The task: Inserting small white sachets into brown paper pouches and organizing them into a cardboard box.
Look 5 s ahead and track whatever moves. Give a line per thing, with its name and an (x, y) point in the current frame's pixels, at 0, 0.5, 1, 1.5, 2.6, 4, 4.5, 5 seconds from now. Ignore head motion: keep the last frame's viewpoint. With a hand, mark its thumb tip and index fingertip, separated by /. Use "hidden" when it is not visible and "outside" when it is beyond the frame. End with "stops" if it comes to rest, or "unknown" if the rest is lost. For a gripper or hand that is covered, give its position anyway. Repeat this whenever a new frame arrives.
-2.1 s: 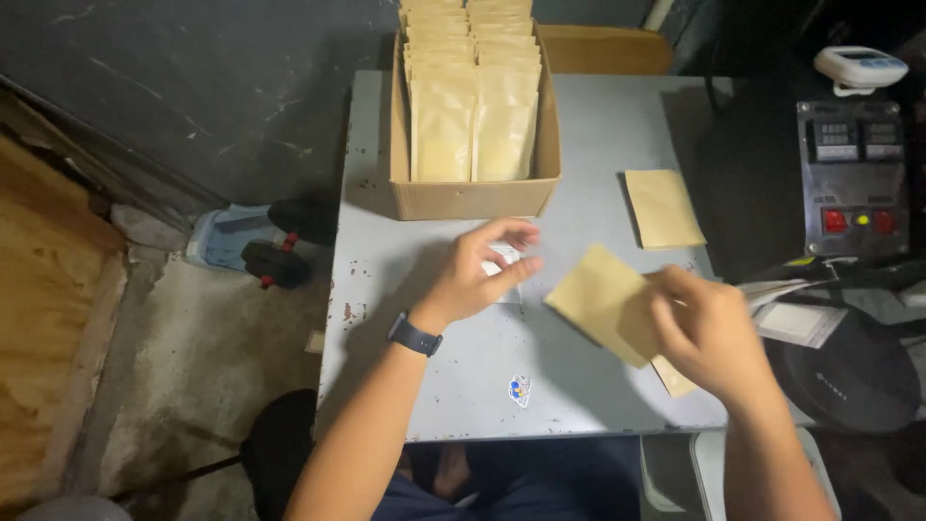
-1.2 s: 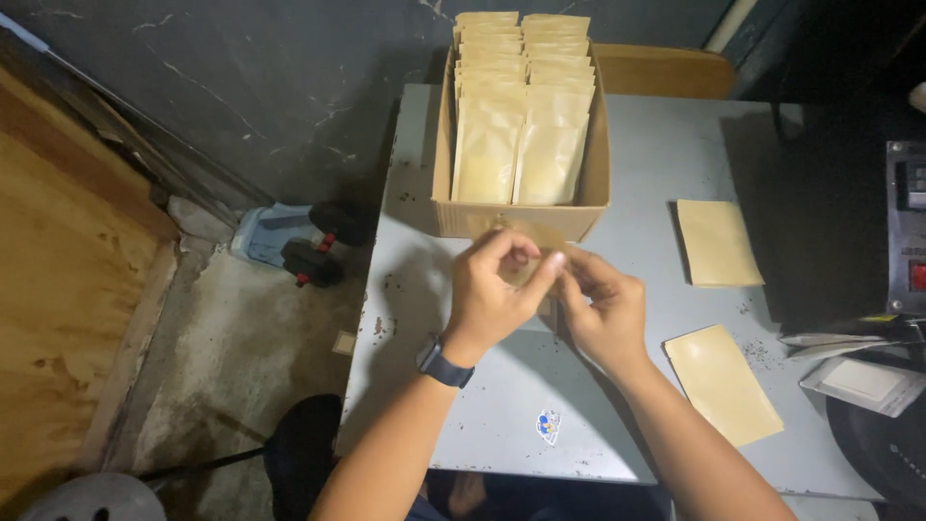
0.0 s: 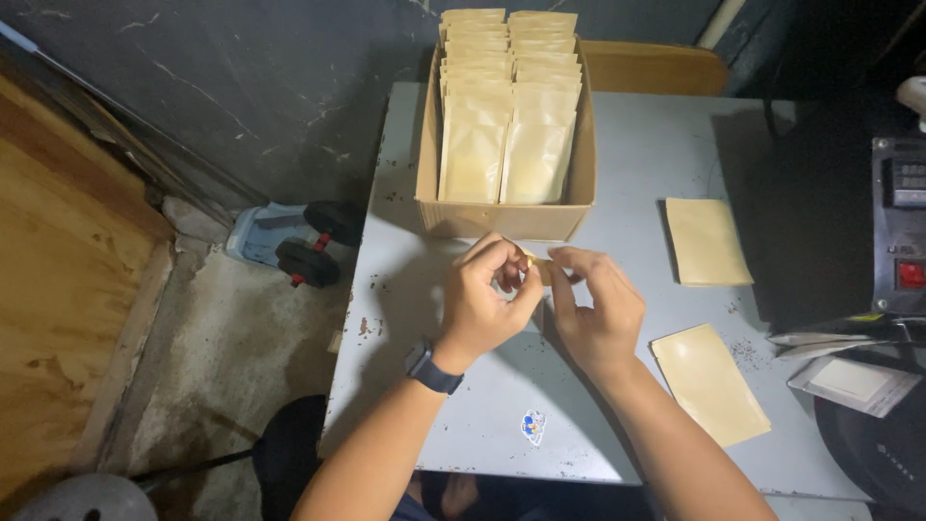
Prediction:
brown paper pouch: (531, 262) (489, 231) (507, 227) (526, 245) (455, 260) (449, 250) (455, 255) (465, 261)
small white sachet: (511, 303) (511, 303) (511, 303) (511, 303) (522, 304) (539, 269) (549, 262) (549, 265)
left hand: (534, 265)/(526, 277) (525, 265)/(519, 278) (524, 283)/(517, 300) (494, 260)/(480, 208) (458, 226)/(436, 184) (444, 223)/(413, 192) (443, 224)/(415, 207) (459, 232)/(421, 217)
right hand: (558, 261)/(550, 259) (539, 288)/(527, 253) (531, 305)/(517, 262) (509, 316)/(517, 299) (515, 329)/(522, 281) (521, 285)/(522, 258) (524, 279)/(533, 261) (520, 284)/(528, 273)

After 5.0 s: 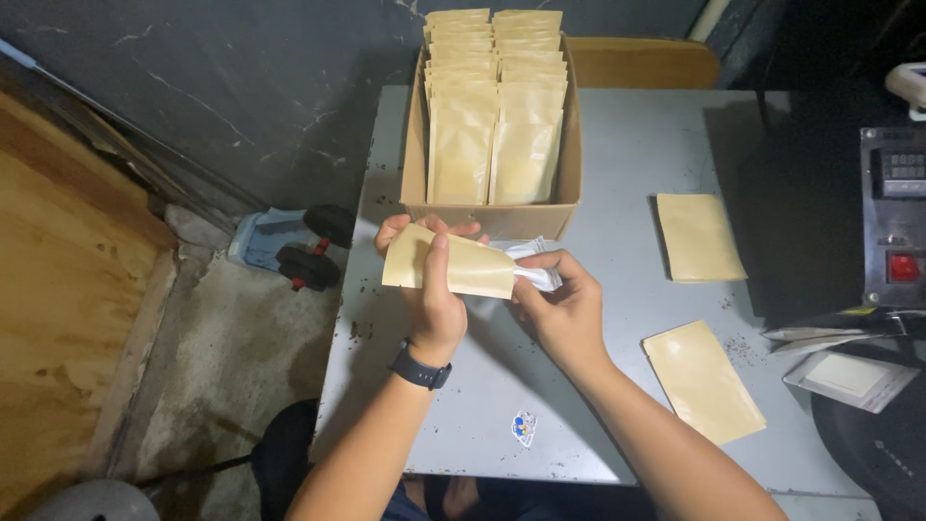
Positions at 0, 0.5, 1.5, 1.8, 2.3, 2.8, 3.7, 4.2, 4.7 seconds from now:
brown paper pouch: (450, 263) (445, 257) (449, 255) (445, 253) (442, 250) (451, 260) (506, 254) (530, 259) (499, 235)
small white sachet: (532, 266) (535, 258) (523, 290) (515, 298) (511, 289) (505, 318) hidden hidden hidden
left hand: (442, 235)/(405, 221) (452, 234)/(406, 217) (484, 251)/(431, 184) (479, 252)/(499, 218) (432, 247)/(432, 170) (461, 264)/(454, 189) (441, 228)/(473, 246) (479, 227)/(512, 260) (423, 232)/(454, 227)
right hand: (508, 286)/(517, 274) (519, 271)/(529, 254) (508, 275)/(497, 277) (509, 290)/(496, 295) (506, 286)/(494, 282) (511, 299)/(501, 292) (522, 263)/(521, 250) (535, 271)/(532, 264) (536, 263)/(554, 268)

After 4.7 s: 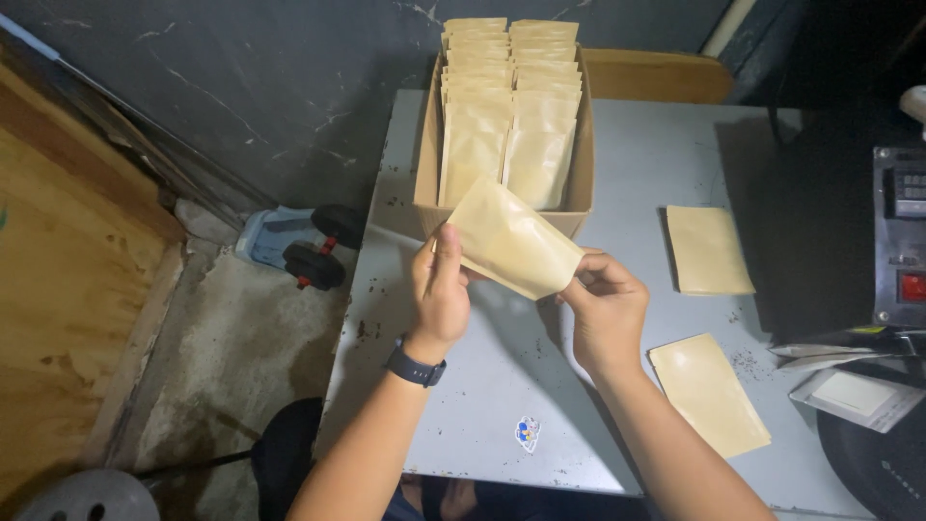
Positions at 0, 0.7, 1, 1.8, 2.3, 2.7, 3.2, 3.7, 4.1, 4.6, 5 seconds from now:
brown paper pouch: (511, 239) (507, 236) (482, 245) (480, 240) (466, 242) (464, 244) (447, 238) (459, 239) (456, 229) (480, 235) (492, 234)
small white sachet: hidden hidden hidden (536, 283) (501, 307) (511, 301) (504, 297) (502, 306) (500, 300) (518, 295) hidden
left hand: (436, 234)/(467, 230) (429, 224)/(463, 210) (411, 215)/(448, 201) (414, 217)/(444, 204) (448, 248)/(479, 187) (454, 245)/(486, 197) (437, 234)/(469, 192) (456, 247)/(491, 204) (466, 250)/(484, 191) (498, 259)/(530, 222) (513, 267)/(526, 217)
right hand: (546, 268)/(564, 274) (552, 269)/(545, 269) (525, 299)/(526, 302) (535, 278)/(532, 275) (514, 299)/(506, 305) (532, 279)/(508, 301) (517, 295)/(506, 306) (515, 298)/(510, 304) (512, 293)/(505, 300) (525, 285)/(517, 277) (532, 288)/(522, 278)

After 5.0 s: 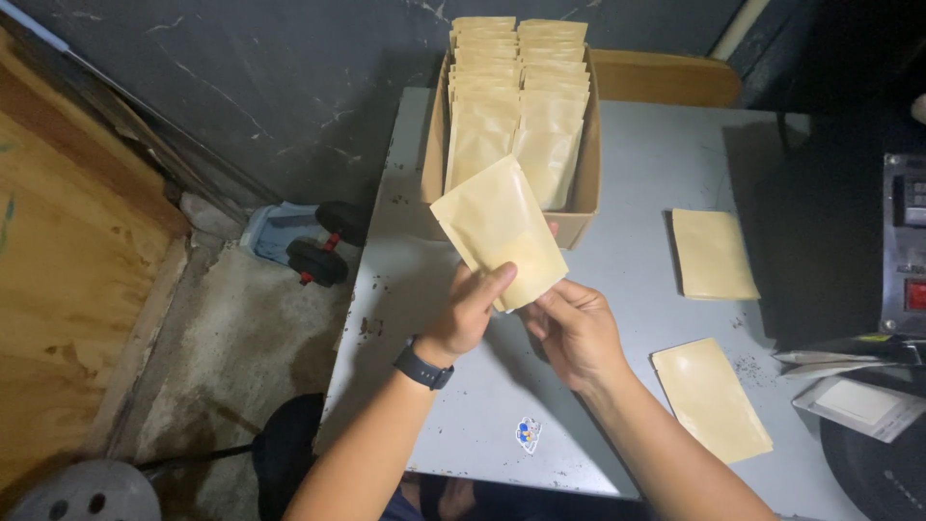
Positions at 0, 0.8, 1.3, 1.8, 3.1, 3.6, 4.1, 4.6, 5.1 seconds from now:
brown paper pouch: (499, 233) (521, 264) (541, 262) (537, 247) (556, 264) (546, 299) (535, 258) (528, 289) (513, 296)
left hand: (521, 266)/(535, 216) (475, 242)/(511, 200) (485, 234)/(522, 214) (533, 265)/(520, 254) (545, 273)/(529, 288) (556, 293)/(537, 288) (545, 278)/(521, 263) (533, 259)/(516, 290) (524, 255)/(503, 280)
right hand: (538, 288)/(528, 278) (530, 296)/(522, 283) (552, 287)/(538, 279) (582, 265)/(560, 262) (574, 252)/(563, 278) (570, 252)/(556, 273) (545, 261)/(542, 265) (563, 259)/(554, 290) (512, 291)/(518, 289)

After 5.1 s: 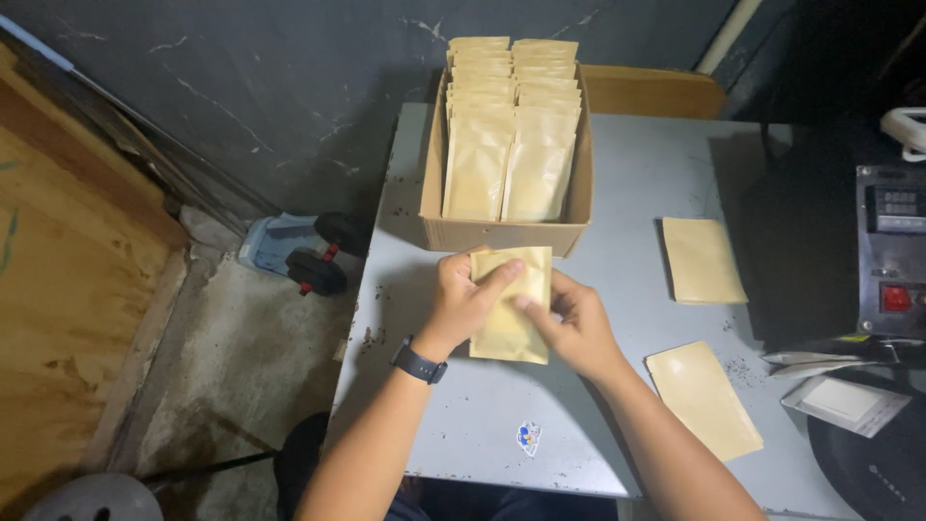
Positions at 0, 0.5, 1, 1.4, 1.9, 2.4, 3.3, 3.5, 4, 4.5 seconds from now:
brown paper pouch: (511, 304) (531, 290) (527, 278) (520, 252) (530, 257) (535, 249) (538, 278) (541, 293) (520, 307) (534, 306)
left hand: (520, 265)/(501, 288) (544, 272)/(523, 280) (540, 269)/(517, 280) (527, 273)/(509, 248) (533, 285)/(519, 265) (531, 283)/(517, 273) (544, 295)/(524, 303) (540, 300)/(521, 316) (545, 281)/(523, 298) (551, 283)/(528, 289)
right hand: (510, 299)/(515, 297) (560, 270)/(550, 289) (530, 283)/(534, 281) (519, 297)/(525, 279) (526, 286)/(529, 272) (532, 288)/(541, 254) (544, 271)/(538, 276) (570, 264)/(555, 293) (555, 274)/(544, 295) (563, 270)/(547, 305)

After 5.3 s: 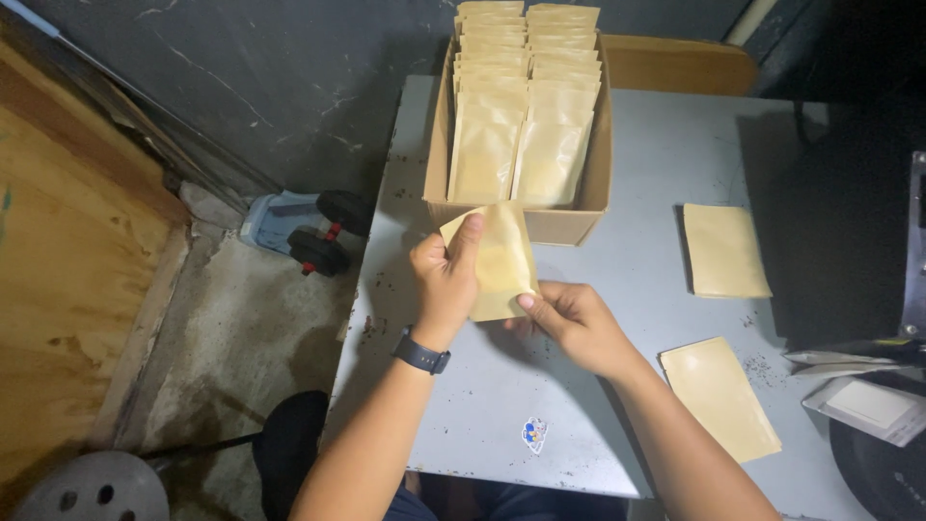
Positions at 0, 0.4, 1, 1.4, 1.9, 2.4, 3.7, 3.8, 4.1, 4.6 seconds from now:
brown paper pouch: (492, 262) (542, 233) (566, 258) (531, 240) (552, 262) (555, 256) (551, 272) (532, 255) (547, 282) (537, 239)
left hand: (472, 222)/(474, 258) (551, 259)/(525, 257) (547, 284)/(529, 297) (532, 255)/(516, 274) (551, 275)/(520, 291) (548, 275)/(534, 281) (550, 280)/(535, 286) (538, 256)/(523, 267) (543, 279)/(529, 291) (536, 265)/(522, 258)
right hand: (519, 296)/(511, 318) (547, 270)/(547, 264) (597, 246)/(591, 248) (510, 303)/(519, 292) (513, 326)/(494, 329) (519, 329)/(533, 320) (550, 260)/(554, 261) (529, 274)/(534, 276) (554, 264)/(557, 270) (536, 274)/(540, 267)

